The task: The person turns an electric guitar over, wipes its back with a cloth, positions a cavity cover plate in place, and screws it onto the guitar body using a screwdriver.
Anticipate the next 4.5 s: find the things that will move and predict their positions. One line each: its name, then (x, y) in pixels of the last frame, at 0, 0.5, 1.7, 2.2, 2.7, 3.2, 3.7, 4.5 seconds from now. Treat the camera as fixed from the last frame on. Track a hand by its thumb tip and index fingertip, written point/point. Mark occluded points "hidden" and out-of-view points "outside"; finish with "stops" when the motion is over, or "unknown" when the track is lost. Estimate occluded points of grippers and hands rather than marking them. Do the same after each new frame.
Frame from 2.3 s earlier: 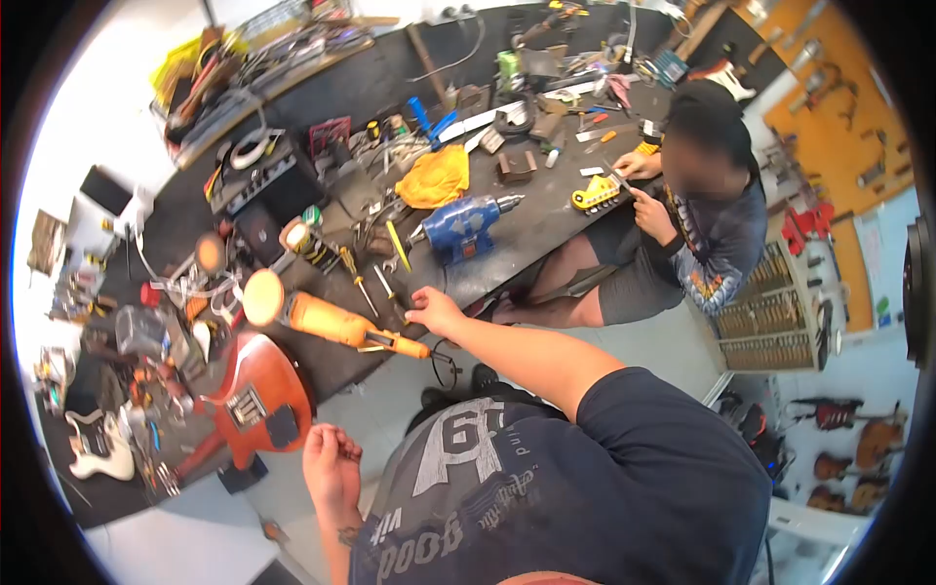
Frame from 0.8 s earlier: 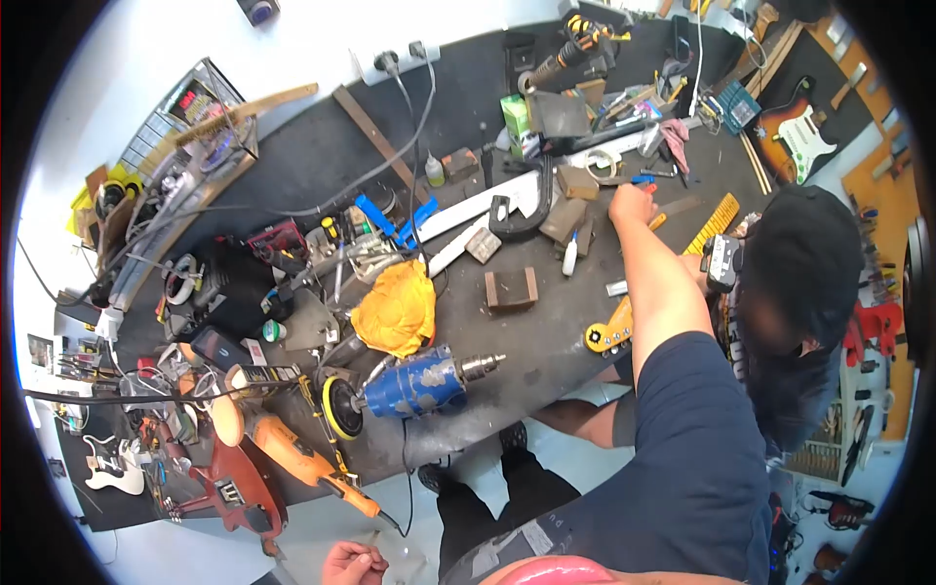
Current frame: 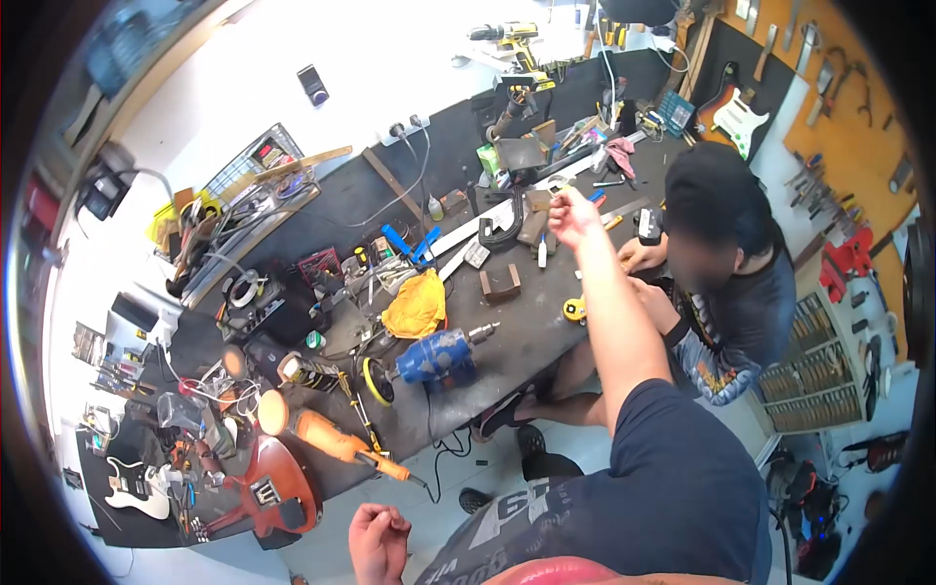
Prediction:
yellow and black screwdriver: (559, 190) (301, 492) outside (231, 569) (218, 518) (222, 506) (277, 512) (291, 515)
small screw: hidden (314, 578) outside outside hidden hidden hidden hidden
left hand: (384, 518)/(380, 515) outside/(310, 579) outside outside (253, 554)/(259, 555) (262, 536)/(265, 536) (258, 511)/(261, 511) (277, 508)/(279, 507)
right hand: (559, 188)/(558, 196) (302, 492)/(291, 494) outside outside (237, 548)/(213, 510) (225, 518)/(218, 498) (276, 519)/(273, 503) (294, 522)/(284, 500)

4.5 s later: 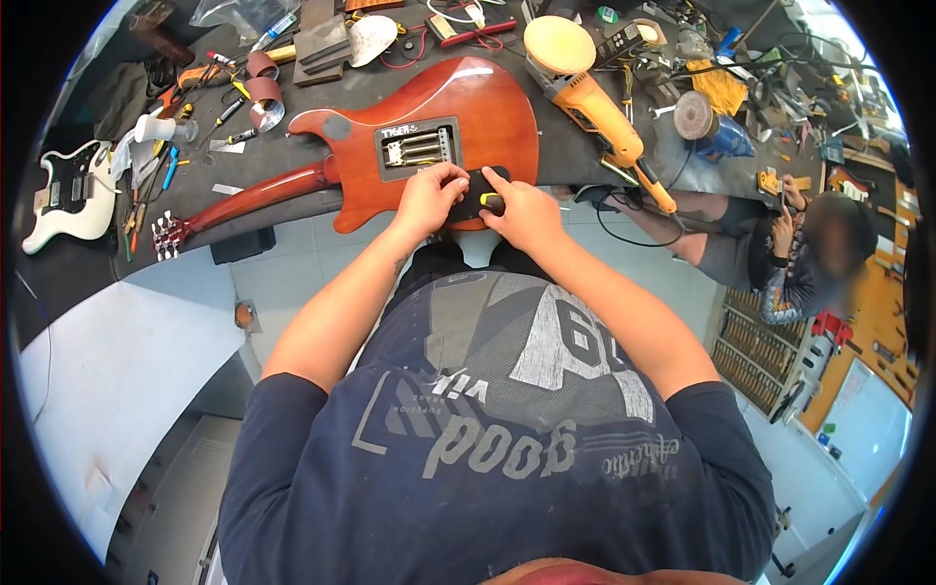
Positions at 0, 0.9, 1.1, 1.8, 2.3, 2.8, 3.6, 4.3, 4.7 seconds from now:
yellow and black screwdriver: (491, 202) (493, 201) (492, 201) (494, 200) (494, 200) (498, 195) (505, 159) (503, 162) (497, 175)
left hand: (465, 182)/(465, 182) (410, 162)/(413, 162) (422, 180)/(425, 178) (472, 172)/(475, 166) stops
right hand: (488, 216)/(489, 172) (490, 216)/(490, 173) (489, 216)/(488, 172) (491, 216)/(489, 171) (490, 217)/(490, 172) (490, 208)/(494, 166) (501, 168)/(504, 148) (493, 174)/(502, 153) (485, 181)/(518, 170)

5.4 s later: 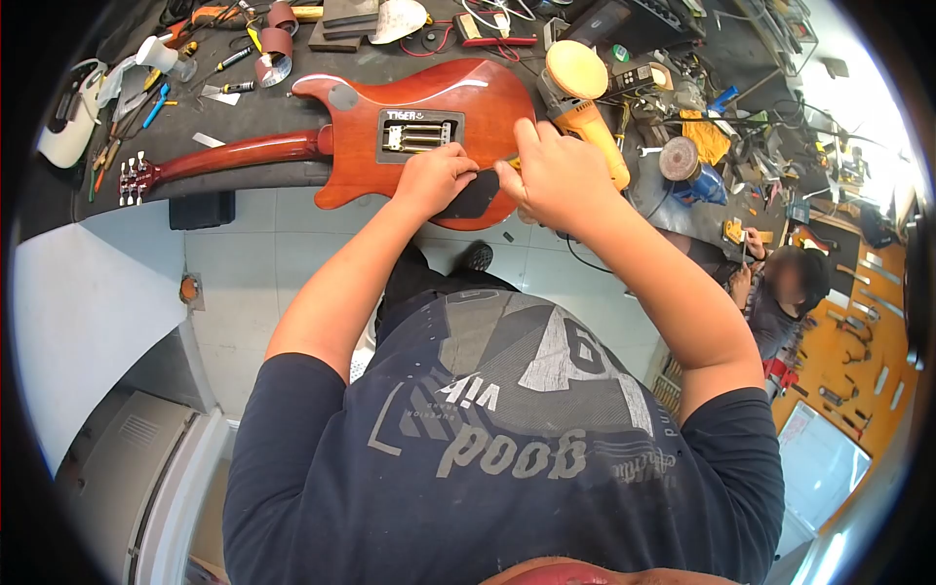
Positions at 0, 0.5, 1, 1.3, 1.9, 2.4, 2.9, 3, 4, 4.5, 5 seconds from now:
yellow and black screwdriver: (510, 164) (510, 162) (501, 170) (495, 165) (508, 167) (507, 165) (498, 169) (497, 168) (493, 170) hidden hidden
right hand: (505, 165)/(531, 149) (507, 169)/(532, 154) (505, 180)/(532, 172) (512, 171)/(536, 164) (524, 174)/(548, 163) (508, 164)/(537, 163) (514, 176)/(534, 166) (514, 175)/(535, 167) (504, 175)/(532, 184) (503, 173)/(532, 173) (509, 166)/(532, 160)

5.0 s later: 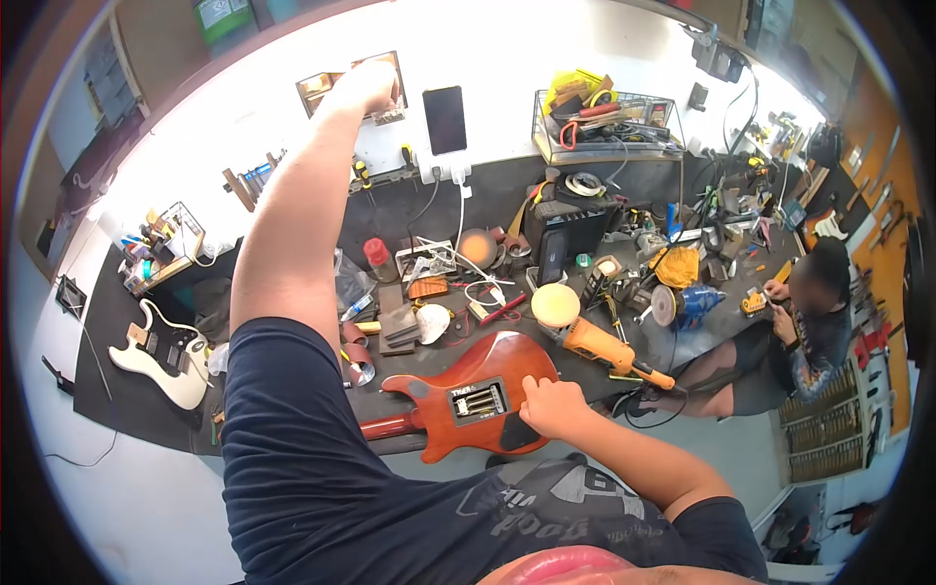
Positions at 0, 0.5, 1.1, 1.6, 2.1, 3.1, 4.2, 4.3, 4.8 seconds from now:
yellow and black screwdriver: hidden hidden hidden hidden (522, 402) (523, 419) (511, 425) (510, 425) (504, 433)
left hand: (385, 101)/(390, 100) (383, 104)/(390, 100) (383, 81)/(384, 73) (460, 410)/(457, 414) (494, 438)/(496, 437) (504, 432)/(504, 426) stops
right hand: (524, 404)/(537, 393) (517, 402)/(533, 396) (520, 400)/(533, 388) (526, 397)/(541, 385) (526, 402)/(537, 388) (524, 422)/(534, 411) (514, 430)/(520, 418) (511, 429)/(521, 419) (508, 440)/(519, 427)

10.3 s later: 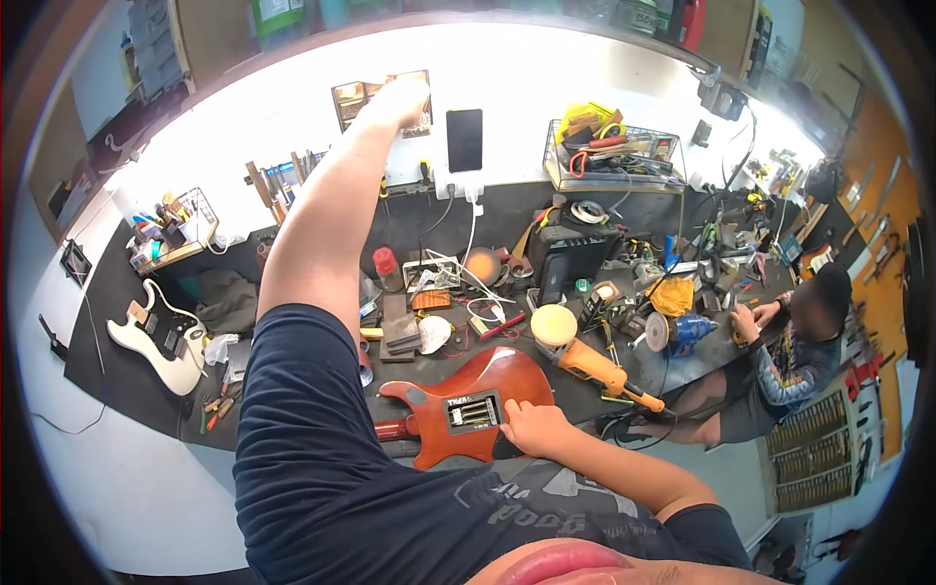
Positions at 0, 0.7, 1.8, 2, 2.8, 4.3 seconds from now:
yellow and black screwdriver: hidden hidden (498, 426) (499, 428) (535, 407) (560, 422)
left hand: (412, 107)/(416, 106) (466, 357)/(461, 344) (457, 449)/(457, 448) (467, 448)/(467, 443) (512, 440)/(514, 434) (534, 439)/(530, 435)
right hand: (505, 427)/(517, 414) (506, 431)/(519, 415) (504, 428)/(518, 416) (500, 429)/(513, 415) (541, 407)/(550, 396) (562, 427)/(572, 416)

